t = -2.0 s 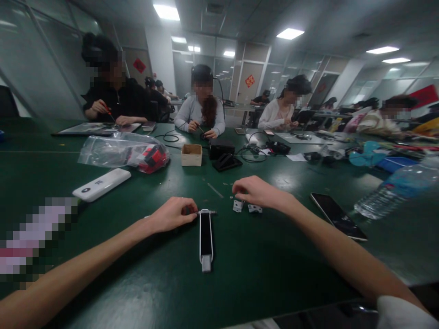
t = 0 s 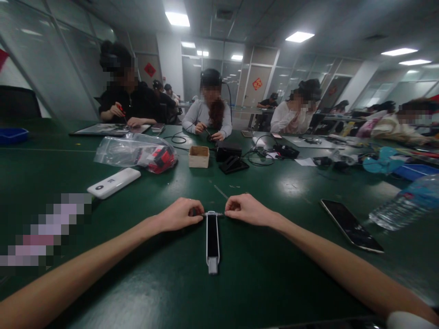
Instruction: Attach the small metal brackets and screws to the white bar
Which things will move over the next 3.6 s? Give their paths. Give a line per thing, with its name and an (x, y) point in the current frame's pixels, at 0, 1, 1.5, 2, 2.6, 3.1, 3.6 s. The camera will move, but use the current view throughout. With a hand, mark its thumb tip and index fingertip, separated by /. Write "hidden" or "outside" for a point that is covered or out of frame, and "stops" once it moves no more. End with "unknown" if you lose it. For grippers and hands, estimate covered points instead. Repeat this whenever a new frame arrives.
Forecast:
small metal screw: hidden hidden hidden (249, 201) (226, 203) (212, 212) (198, 214)
left hand: (203, 219)/(204, 217) (202, 217)/(202, 218) (200, 217)/(201, 218) (201, 217)/(202, 217) (208, 213)/(208, 209) (214, 212)/(214, 217) (195, 219)/(194, 219)
right hand: (226, 214)/(226, 214) (223, 217)/(222, 217) (220, 219)/(219, 217) (252, 206)/(251, 206) (229, 205)/(228, 207) (213, 214)/(213, 217) (224, 216)/(222, 214)

